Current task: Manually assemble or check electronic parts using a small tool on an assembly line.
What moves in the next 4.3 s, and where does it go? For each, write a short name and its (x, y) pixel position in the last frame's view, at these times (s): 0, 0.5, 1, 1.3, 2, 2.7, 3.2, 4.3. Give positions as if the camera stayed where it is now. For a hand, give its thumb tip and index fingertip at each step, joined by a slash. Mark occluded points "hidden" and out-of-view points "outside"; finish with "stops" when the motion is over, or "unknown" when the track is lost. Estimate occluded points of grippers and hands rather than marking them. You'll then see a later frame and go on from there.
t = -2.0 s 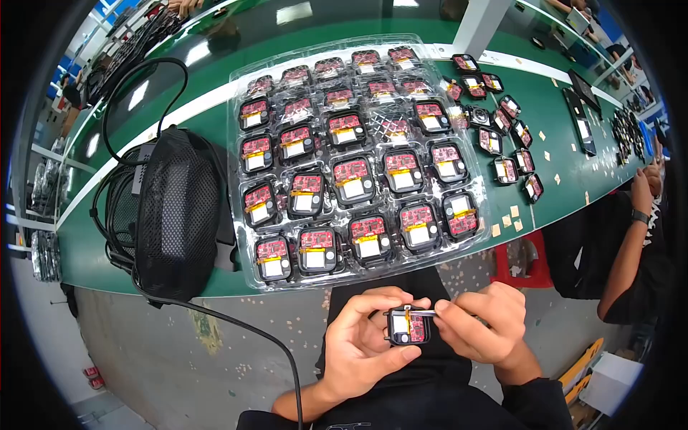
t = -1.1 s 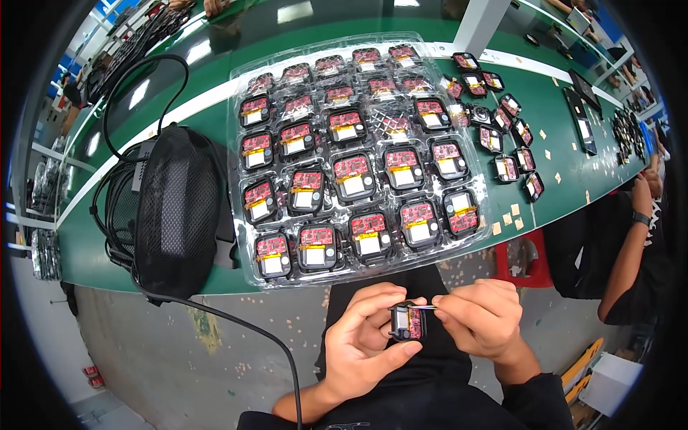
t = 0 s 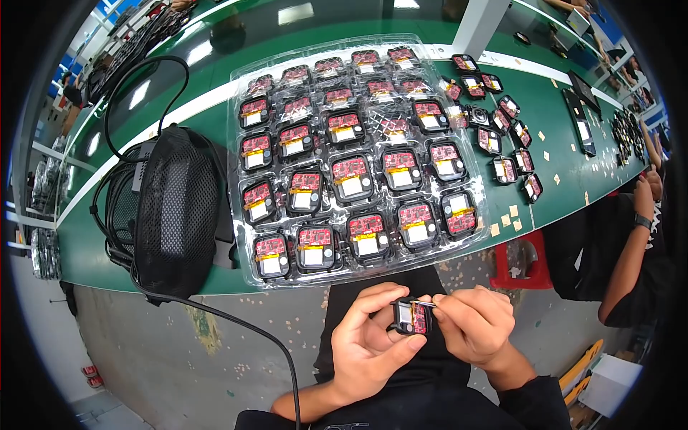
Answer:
metal tweezers: (431, 304) (463, 320) (423, 152) (397, 135) (506, 225) (461, 271) (417, 308) (416, 307)
black watch case with red circuit board: (412, 318) (422, 340) (411, 136) (383, 117) stops
black watch case with red circuit board: (504, 170) (504, 170) (502, 189) (501, 198) (498, 213) (416, 326) (394, 320) (393, 316)
left hand: (420, 342)/(402, 291) (429, 338)/(416, 317) (443, 355)/(432, 338) (445, 361)/(446, 343) (429, 344)/(436, 331) (427, 339)/(415, 312) (399, 348)/(374, 298) (395, 340)/(377, 289)
right hand: (432, 309)/(438, 297) (442, 337)/(455, 306) (423, 161)/(423, 144) (412, 138)/(403, 129) (488, 226)/(505, 213) (419, 355)/(426, 331) (416, 316)/(423, 296) (423, 311)/(428, 302)

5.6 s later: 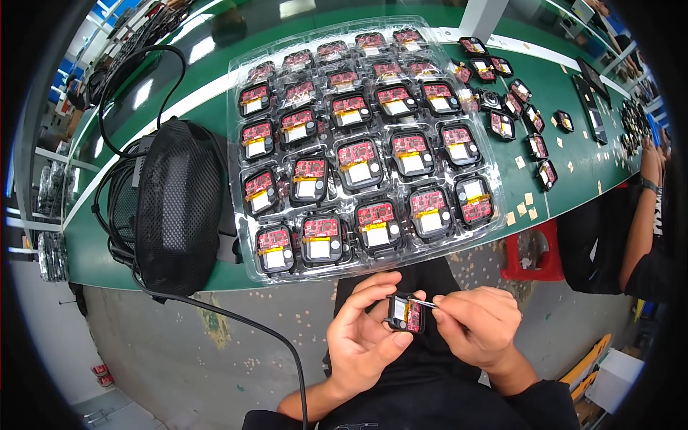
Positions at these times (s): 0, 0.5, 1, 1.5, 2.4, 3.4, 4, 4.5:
metal tweezers: (429, 304) (432, 301) (434, 300) (461, 299) (429, 71) (515, 192) (491, 361) (449, 297)
black watch case with red circuit board: (406, 314) (412, 313) (417, 311) (416, 319) (426, 74) (422, 62) stops
black watch case with red circuit board: (501, 126) (501, 126) (501, 126) (501, 126) hidden (515, 175) (462, 337) (429, 312)
left hand: (409, 337)/(392, 287) (416, 336)/(400, 287) (421, 336)/(399, 282) (423, 342)/(405, 300) (462, 361)/(465, 339) (443, 328)/(444, 310) (439, 353)/(457, 296) (434, 338)/(420, 288)
right hand: (435, 309)/(441, 300) (438, 307)/(445, 298) (438, 304)/(445, 297) (455, 306)/(458, 295) (455, 74)/(433, 65) (506, 194)/(517, 172) (461, 351)/(486, 332) (459, 303)/(461, 287)

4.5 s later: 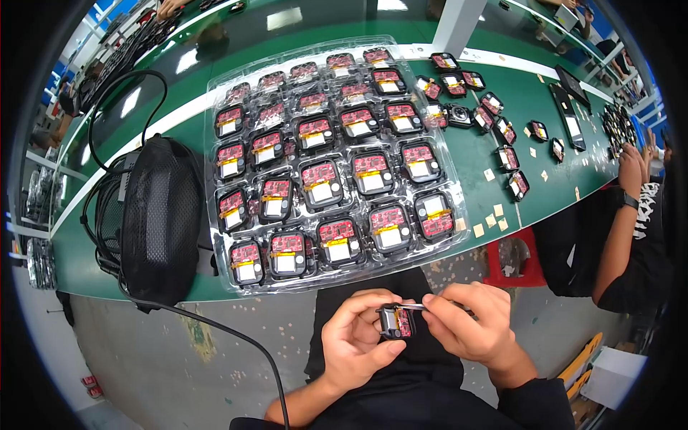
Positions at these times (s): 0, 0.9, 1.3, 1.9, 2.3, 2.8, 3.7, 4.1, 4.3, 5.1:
metal tweezers: (418, 307) (415, 304) (412, 303) (412, 304) (413, 303) (409, 304) (386, 209) (366, 144) (315, 93) hidden
black watch case with red circuit board: (396, 321) (389, 314) (394, 314) (393, 315) (391, 314) (393, 313) (386, 317) (340, 135) (296, 95) hidden
left hand: (404, 347)/(388, 299) (400, 338)/(382, 292) (405, 338)/(385, 292) (398, 334)/(385, 290) (397, 334)/(386, 289) (398, 333)/(386, 290) (393, 333)/(371, 314) (382, 309)/(377, 292) (378, 305)/(373, 287) (383, 299)/(382, 279)
right hand: (429, 312)/(429, 297) (420, 309)/(422, 298) (421, 309)/(421, 300) (418, 306)/(419, 298) (419, 306)/(422, 297) (416, 307)/(416, 299) (413, 315)/(406, 295) (375, 157)/(368, 135) (324, 100)/(326, 88) (366, 105)/(331, 98)

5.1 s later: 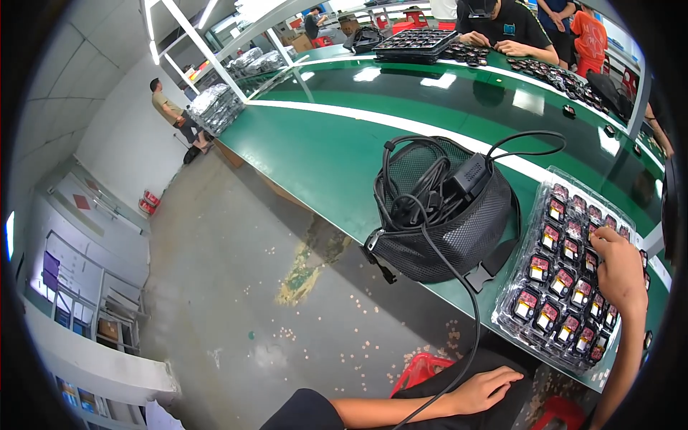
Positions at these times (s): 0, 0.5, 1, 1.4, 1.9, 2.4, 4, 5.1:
metal tweezers: hidden hidden hidden (614, 381) (540, 415) (536, 395) (532, 391) (614, 257)
black watch case with red circuit board: (622, 364) (622, 364) (622, 364) (621, 368) (540, 393) (538, 382) (536, 386) (611, 248)
left hand: (506, 387)/(520, 373) (505, 390)/(517, 380) (495, 389)/(507, 380) (497, 393)/(509, 384) (518, 412)/(536, 402) (519, 407)/(535, 365) (526, 403)/(532, 367) (510, 402)/(522, 394)
right hand: (608, 263)/(597, 242) (623, 315)/(623, 285) unknown

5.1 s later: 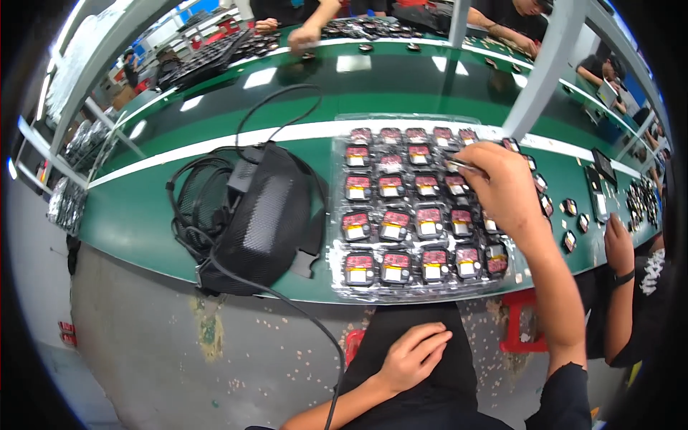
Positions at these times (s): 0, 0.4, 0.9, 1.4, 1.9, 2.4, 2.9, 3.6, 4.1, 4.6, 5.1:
metal tweezers: (464, 166) hidden hidden hidden (527, 269) (500, 302) (459, 341) (442, 334) (441, 334) stops
black watch case with red circuit board: hidden hidden hidden (525, 225) (523, 244) (474, 331) (435, 339) (432, 341) (430, 339) stops
left hand: (442, 345)/(446, 335) (444, 336)/(451, 323) (441, 337)/(448, 323) (434, 340)/(441, 330) (437, 344)/(444, 335) (460, 357)/(449, 335) (446, 359)/(427, 322) (440, 360)/(422, 320) (435, 357)/(426, 318) stops
right hand: (468, 175)/(464, 162) (485, 168)/(467, 161) (539, 192)/(537, 172) (523, 250)/(528, 233) (514, 266)/(527, 253) (473, 354)/(484, 333) (446, 356)/(452, 322) (449, 339)/(454, 330) (445, 337)/(450, 330) (446, 338)/(451, 330) (451, 341)/(448, 330)

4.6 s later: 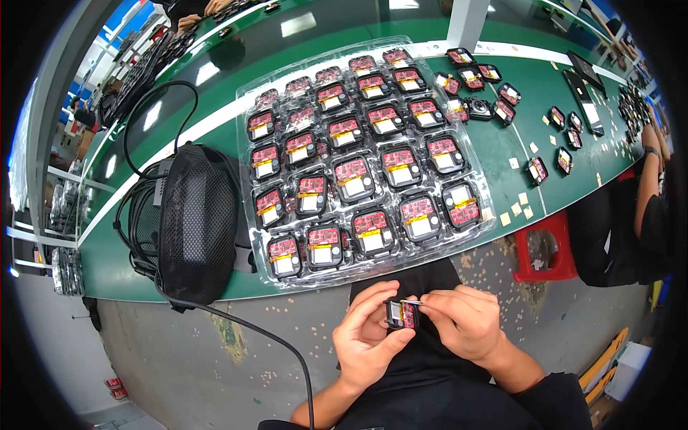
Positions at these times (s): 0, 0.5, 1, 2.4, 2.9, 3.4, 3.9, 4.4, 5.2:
metal tweezers: (416, 303) (411, 302) (422, 298) hidden hidden (536, 171) (505, 234) (447, 313) (419, 305)
black watch case with red circuit board: (402, 315) (396, 314) (398, 313) (290, 111) stops
black watch case with red circuit board: (536, 170) (536, 170) (536, 170) hidden hidden (532, 176) (500, 271) (424, 321) (390, 309)
left hand: (412, 331)/(391, 289) (408, 329)/(387, 288) (411, 331)/(386, 289) (435, 301)/(438, 293) (435, 303)/(439, 296) (432, 303)/(435, 297) (428, 326)/(427, 306) (429, 324)/(415, 317) (384, 328)/(378, 282)
right hand: (425, 307)/(427, 299) (433, 309)/(423, 298) (426, 305)/(432, 294) (337, 119)/(318, 110) (341, 114)/(312, 100) (527, 174)/(539, 155) (474, 298)/(507, 246) (415, 346)/(421, 302) (421, 313)/(424, 292)

